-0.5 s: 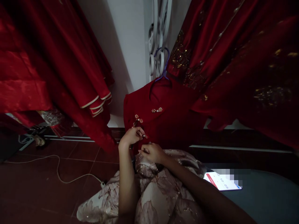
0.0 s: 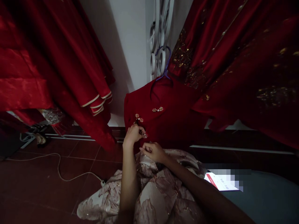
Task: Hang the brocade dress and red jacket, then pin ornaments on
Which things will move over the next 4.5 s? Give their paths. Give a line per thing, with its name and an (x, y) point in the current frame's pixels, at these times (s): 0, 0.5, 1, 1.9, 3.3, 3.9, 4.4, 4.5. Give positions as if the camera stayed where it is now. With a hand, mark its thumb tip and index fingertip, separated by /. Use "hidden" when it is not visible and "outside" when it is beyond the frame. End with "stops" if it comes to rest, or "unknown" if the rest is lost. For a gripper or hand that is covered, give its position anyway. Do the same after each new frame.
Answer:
left hand: (146, 138)/(145, 134) (146, 135)/(145, 133) (145, 133)/(147, 132) (147, 133)/(145, 131) (139, 117)/(140, 117) (138, 118)/(140, 117) (139, 119)/(139, 118) (138, 117)/(137, 117)
right hand: (142, 150)/(145, 153) (144, 147)/(148, 152) (143, 147)/(148, 151) (155, 136)/(154, 136) (152, 137)/(152, 137) stops

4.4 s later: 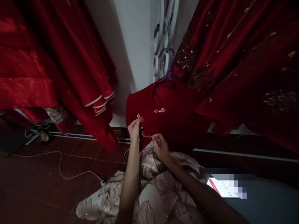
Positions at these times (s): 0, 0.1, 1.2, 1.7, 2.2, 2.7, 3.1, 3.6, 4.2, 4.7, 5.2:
red jacket with flower clasps: (164, 118) (164, 118) (165, 116) (165, 110) (164, 98) (145, 122) (132, 139) stops
pink brocade dress: (156, 190) (156, 190) (156, 190) (156, 190) (160, 175) (162, 172) (163, 171) (162, 170) (161, 172) (162, 173) (163, 175)
left hand: (141, 119)/(141, 119) (140, 118)/(139, 118) (162, 114)/(164, 112) (139, 102)/(136, 86) (128, 101)/(130, 99) unknown
right hand: (153, 138)/(153, 139) (153, 138)/(153, 139) (161, 120)/(159, 120) (170, 97)/(179, 96) (189, 102)/(198, 106) (204, 97)/(200, 99) (200, 97)/(198, 98) (211, 107)/(209, 108) (204, 108)/(202, 107) (224, 107)/(221, 106) (207, 92)/(204, 91)

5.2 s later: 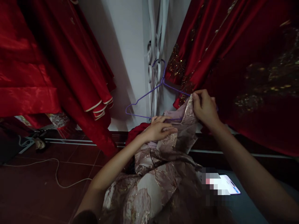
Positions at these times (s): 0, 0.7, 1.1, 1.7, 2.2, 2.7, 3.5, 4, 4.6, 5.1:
red jacket with flower clasps: (135, 133) (135, 133) (135, 133) (135, 133) (135, 133) (135, 133) (131, 138) (129, 141) (127, 136) (126, 124)
pink brocade dress: (160, 172) (160, 169) (160, 168) (160, 168) (159, 166) (159, 163) stops
left hand: (175, 131)/(174, 131) (119, 116)/(121, 117) (119, 115)/(121, 115) (124, 107)/(126, 108) unknown

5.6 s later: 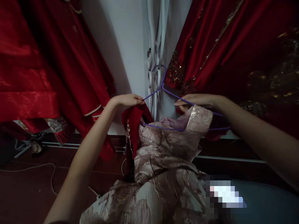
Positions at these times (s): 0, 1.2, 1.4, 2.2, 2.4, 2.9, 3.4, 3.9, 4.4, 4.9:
red jacket with flower clasps: (134, 123) (150, 111) (150, 112) (165, 113) (164, 114) (162, 119) (161, 119) (159, 119) stops
pink brocade dress: (162, 173) (154, 182) stops
left hand: (144, 103)/(141, 108) (136, 110)/(136, 110) (135, 110)/(135, 110) (141, 111)/(140, 110) (140, 107)/(138, 108) (160, 110)/(158, 114) (155, 125)/(151, 119) (155, 125)/(152, 124) (156, 126)/(155, 124) (156, 127)/(158, 125)

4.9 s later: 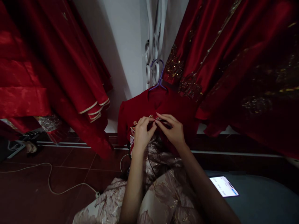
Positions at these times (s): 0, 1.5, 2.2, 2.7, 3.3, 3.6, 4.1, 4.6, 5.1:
right hand: (159, 122)/(157, 114) (156, 137)/(151, 131) (152, 133)/(150, 131) (143, 130)/(146, 130) (144, 129)/(146, 129) (143, 127)/(146, 127) (141, 125)/(143, 125) (153, 131)/(149, 129) (155, 141)/(153, 143)

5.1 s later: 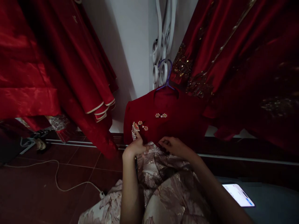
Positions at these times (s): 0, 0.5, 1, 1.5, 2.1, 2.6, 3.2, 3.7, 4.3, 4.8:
left hand: (151, 149)/(146, 135) (145, 136)/(137, 128) (139, 137)/(137, 133) (136, 144)/(135, 142) (147, 146)/(149, 141) (151, 146)/(151, 141) (151, 143)/(152, 140) (149, 146)/(148, 141) (150, 148)/(152, 144) (150, 146)/(151, 144)
right hand: (162, 143)/(159, 145) (156, 147)/(158, 146) (159, 148)/(161, 146) (163, 146)/(162, 145) (156, 138)/(157, 138) (154, 140)/(154, 139) (154, 140)/(154, 137) (158, 138)/(157, 137) (156, 148)/(156, 144) (155, 145)/(155, 143)

